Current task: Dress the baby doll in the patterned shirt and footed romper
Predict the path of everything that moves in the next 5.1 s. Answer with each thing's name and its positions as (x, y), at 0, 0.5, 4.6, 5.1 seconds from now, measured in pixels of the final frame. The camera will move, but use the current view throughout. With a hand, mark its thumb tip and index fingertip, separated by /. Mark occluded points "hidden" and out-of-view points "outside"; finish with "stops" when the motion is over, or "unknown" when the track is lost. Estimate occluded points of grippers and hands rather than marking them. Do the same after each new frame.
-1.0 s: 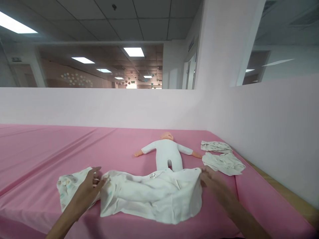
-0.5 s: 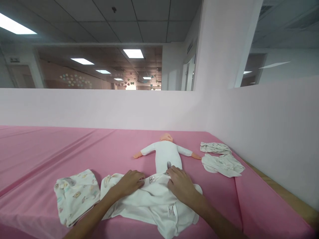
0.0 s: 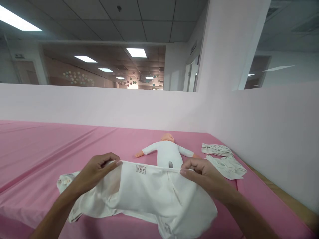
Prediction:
white patterned baby shirt: (147, 194) (141, 172) (149, 171) (147, 170)
baby doll: (168, 154) (168, 154) (174, 163) (175, 163)
left hand: (120, 161)/(119, 165) (131, 145)/(131, 146) unknown
right hand: (180, 168)/(182, 175) (163, 137)/(162, 139) (182, 151)/(178, 155) (184, 152)/(184, 153)

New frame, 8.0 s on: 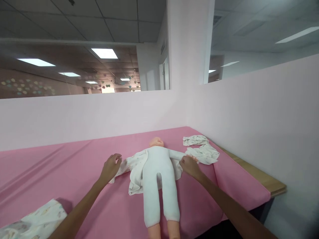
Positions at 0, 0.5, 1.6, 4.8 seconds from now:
white patterned baby shirt: (138, 169) (138, 164) (172, 173) (176, 172)
baby doll: (159, 166) (162, 169) (152, 171) (153, 170)
left hand: (120, 158)/(122, 157) (173, 158)/(175, 150) (166, 152)/(167, 147) (179, 157)/(175, 156)
right hand: (181, 161)/(181, 165) (178, 163)/(180, 162) (185, 165)/(180, 164) (187, 147)/(188, 146)

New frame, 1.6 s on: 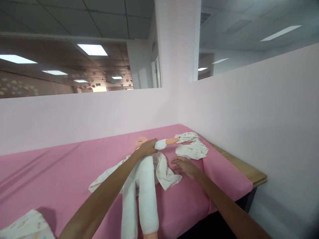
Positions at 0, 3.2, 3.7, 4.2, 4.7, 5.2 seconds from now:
white patterned baby shirt: (162, 171) (167, 169) (163, 169) (162, 164) (143, 168) (140, 168)
left hand: (156, 150)/(157, 145) (170, 155)/(166, 153) (164, 159)/(162, 158) (124, 168)/(123, 170) (136, 163)/(136, 156) (131, 184)/(133, 164)
right hand: (175, 161)/(171, 161) (177, 144)/(178, 142) (171, 162)/(167, 152) (172, 169)/(170, 167) (151, 160)/(149, 154) (143, 168)/(148, 162)

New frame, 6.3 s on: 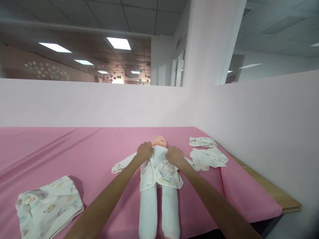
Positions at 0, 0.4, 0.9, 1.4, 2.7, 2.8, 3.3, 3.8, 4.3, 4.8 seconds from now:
white patterned baby shirt: (159, 171) (166, 173) (168, 168) (162, 166) (158, 168) stops
left hand: (149, 148)/(150, 149) (150, 147)/(149, 149) (154, 145)/(154, 148) (156, 146)/(157, 147) (157, 147)/(153, 151) (158, 146)/(153, 150) (158, 146)/(157, 147) (151, 154)/(151, 156) (156, 152)/(155, 157) (155, 153)/(155, 158)

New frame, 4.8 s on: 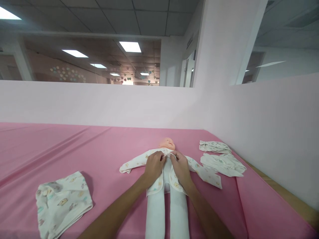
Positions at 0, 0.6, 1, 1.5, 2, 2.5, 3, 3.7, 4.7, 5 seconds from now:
white patterned baby shirt: (168, 171) (166, 171) (166, 171) (164, 172) (164, 172) (166, 165) stops
left hand: (163, 156)/(163, 161) (162, 158)/(162, 162) (164, 158)/(160, 162) (165, 154)/(161, 161) (164, 154)/(162, 159) (160, 172)/(160, 172) (158, 168)/(160, 168) (159, 166)/(161, 167) (161, 170)/(164, 171) (163, 170)/(165, 172)
right hand: (171, 154)/(169, 155) (168, 157)/(167, 157) (167, 156)/(163, 157) (167, 160)/(163, 157) (168, 160)/(165, 157) (172, 175)/(168, 171) (173, 169)/(169, 169) (172, 168)/(170, 170) (173, 170)/(169, 169) (170, 169)/(167, 169)

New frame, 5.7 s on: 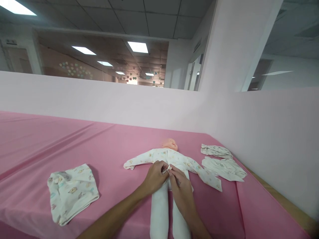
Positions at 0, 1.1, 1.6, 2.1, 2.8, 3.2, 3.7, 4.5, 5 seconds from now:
white patterned baby shirt: (169, 165) (171, 169) (171, 166) (166, 151) stops
baby doll: (169, 175) (169, 175) (171, 172) (166, 158) stops
patterned footed romper: (72, 193) (72, 193) (72, 193) (72, 193) (72, 193) (71, 184) (109, 189) (152, 182) (150, 208)
left hand: (167, 170)/(166, 172) (157, 165)/(155, 170) (169, 162)/(158, 152) (166, 150)/(155, 141) (152, 158)/(151, 154) (78, 199)/(80, 203) (103, 164)/(105, 159) (144, 212)/(139, 182) (145, 207)/(141, 191)
right hand: (173, 173)/(166, 167) (188, 170)/(186, 170) (179, 160)/(178, 162) (174, 148)/(175, 145) (175, 153)/(178, 152) (176, 152)/(179, 151) (123, 219)/(122, 190) (152, 172)/(152, 169) (150, 230)/(147, 188)

